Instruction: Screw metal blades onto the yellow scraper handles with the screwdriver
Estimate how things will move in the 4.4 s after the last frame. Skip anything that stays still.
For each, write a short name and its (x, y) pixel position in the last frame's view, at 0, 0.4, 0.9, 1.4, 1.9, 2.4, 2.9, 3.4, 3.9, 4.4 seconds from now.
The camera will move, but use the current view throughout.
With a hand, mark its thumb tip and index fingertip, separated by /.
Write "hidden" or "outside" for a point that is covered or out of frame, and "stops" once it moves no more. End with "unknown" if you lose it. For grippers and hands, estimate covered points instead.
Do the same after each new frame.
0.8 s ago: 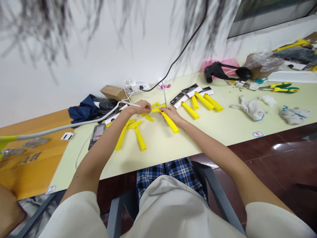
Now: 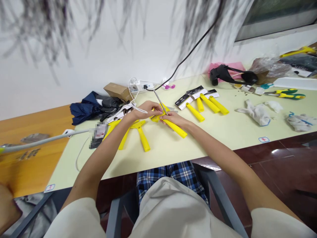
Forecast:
red-handled screwdriver: (165, 111) (166, 111) (166, 110) (169, 106) (169, 108) (170, 110) (170, 109) (172, 106) (167, 106) (161, 112)
left hand: (163, 113)/(162, 113) (161, 114)/(164, 115) (152, 109)/(153, 105) (153, 116)/(155, 114) (155, 116)/(155, 114) (158, 119)/(157, 116) (156, 120)/(159, 111) (164, 119)/(167, 109) (172, 110)/(171, 103) (167, 108)/(163, 112)
right hand: (159, 118)/(161, 121) (160, 117)/(160, 121) (160, 117)/(162, 120) (160, 110)/(163, 116) (160, 108)/(161, 113) (155, 117)/(161, 117) (156, 118)/(162, 116) (161, 115)/(165, 114) (166, 112)/(169, 113) (162, 119)/(162, 117)

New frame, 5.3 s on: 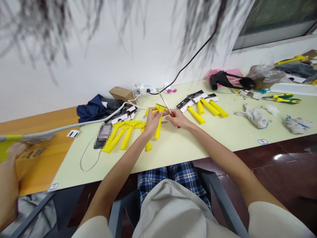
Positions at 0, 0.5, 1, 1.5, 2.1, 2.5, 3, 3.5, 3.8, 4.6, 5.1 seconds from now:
yellow scraper handle with blade: (159, 122) (143, 122) (139, 122) (137, 118) (140, 120) (143, 124) (147, 128) stops
red-handled screwdriver: (169, 110) (171, 106) (168, 105) (166, 111) (168, 123) (168, 118) (150, 81) (153, 82) (154, 84) (154, 86) (155, 87)
left hand: (165, 111)/(158, 111) (145, 113)/(140, 113) (140, 113)/(137, 113) (133, 112)/(132, 104) (137, 112)/(134, 107) (142, 113)/(137, 114) (151, 118)/(147, 116) stops
right hand: (166, 118)/(161, 115) (165, 113)/(168, 112) (170, 106)/(174, 103) (171, 112)/(173, 109) (167, 117)/(171, 111) (167, 112)/(172, 106) (143, 77)/(154, 62) (150, 82)/(154, 69) (151, 85)/(155, 71) (149, 83)/(154, 74) (152, 81)/(152, 73)

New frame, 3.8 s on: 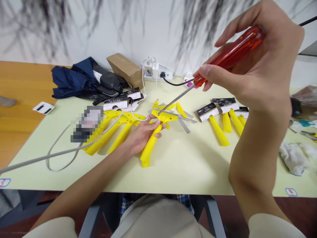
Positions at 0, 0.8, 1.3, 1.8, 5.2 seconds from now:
red-handled screwdriver: (201, 79) (199, 83) (197, 84) (199, 84) hidden
right hand: (194, 79)/(220, 50) (194, 75)/(211, 57) (198, 72)/(208, 53) outside/(282, 36) unknown

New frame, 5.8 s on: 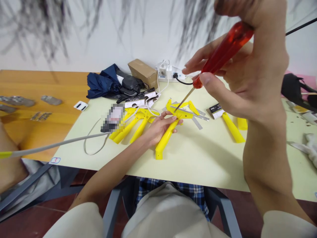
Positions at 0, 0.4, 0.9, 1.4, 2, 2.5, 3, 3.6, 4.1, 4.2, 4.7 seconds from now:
yellow scraper handle with blade: (168, 132) (167, 129) (165, 125) (164, 123) (162, 121) stops
red-handled screwdriver: (200, 79) (195, 77) (191, 69) (164, 58) (177, 58) (170, 62) (173, 65) (171, 64) (170, 66) (170, 65) (171, 67)
left hand: (177, 118)/(172, 113) (175, 115)/(168, 112) (172, 112)/(164, 110) (167, 109)/(161, 108) stops
right hand: (194, 96)/(217, 6) (188, 92)/(209, 4) (193, 83)/(208, 4) (158, 67)/(153, 24) (177, 61)/(168, 17) (163, 74)/(153, 37) (162, 77)/(163, 29) (166, 68)/(157, 32) (166, 70)/(154, 35) (164, 72)/(154, 35) (160, 71)/(155, 34)

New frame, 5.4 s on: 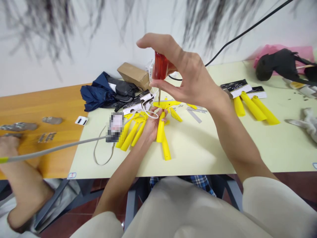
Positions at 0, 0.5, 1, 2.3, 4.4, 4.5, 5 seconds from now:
red-handled screwdriver: (160, 79) (163, 77) hidden (180, 79) hidden (189, 68) (182, 84)
right hand: (153, 85)/(136, 48) (157, 90)/(150, 56) unknown

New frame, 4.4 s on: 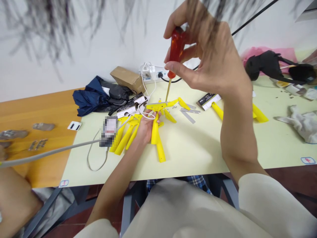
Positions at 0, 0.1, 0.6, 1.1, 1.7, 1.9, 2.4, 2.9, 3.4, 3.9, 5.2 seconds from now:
yellow scraper handle with blade: (156, 124) (155, 124) (155, 123) (155, 123) (155, 124) (155, 123) (156, 123) (159, 125) (159, 126) (159, 126) (149, 119)
red-handled screwdriver: hidden (173, 71) (172, 86) (171, 83) (174, 79) (172, 81) (171, 83) (166, 86) (167, 85) (171, 82) (167, 102)
yellow scraper handle: (160, 147) (160, 147) (160, 147) (160, 147) (160, 147) (160, 147) (160, 147) (164, 149) (167, 148) (166, 145) (166, 145)
left hand: (158, 115)/(150, 112) (157, 115)/(150, 112) (157, 114)/(150, 111) (156, 113)/(150, 112) (156, 113)/(150, 111) (156, 114)/(150, 111) (157, 113)/(151, 111) (162, 115)/(156, 114) (163, 115)/(156, 114) (163, 115)/(157, 114) (149, 111)/(144, 109)

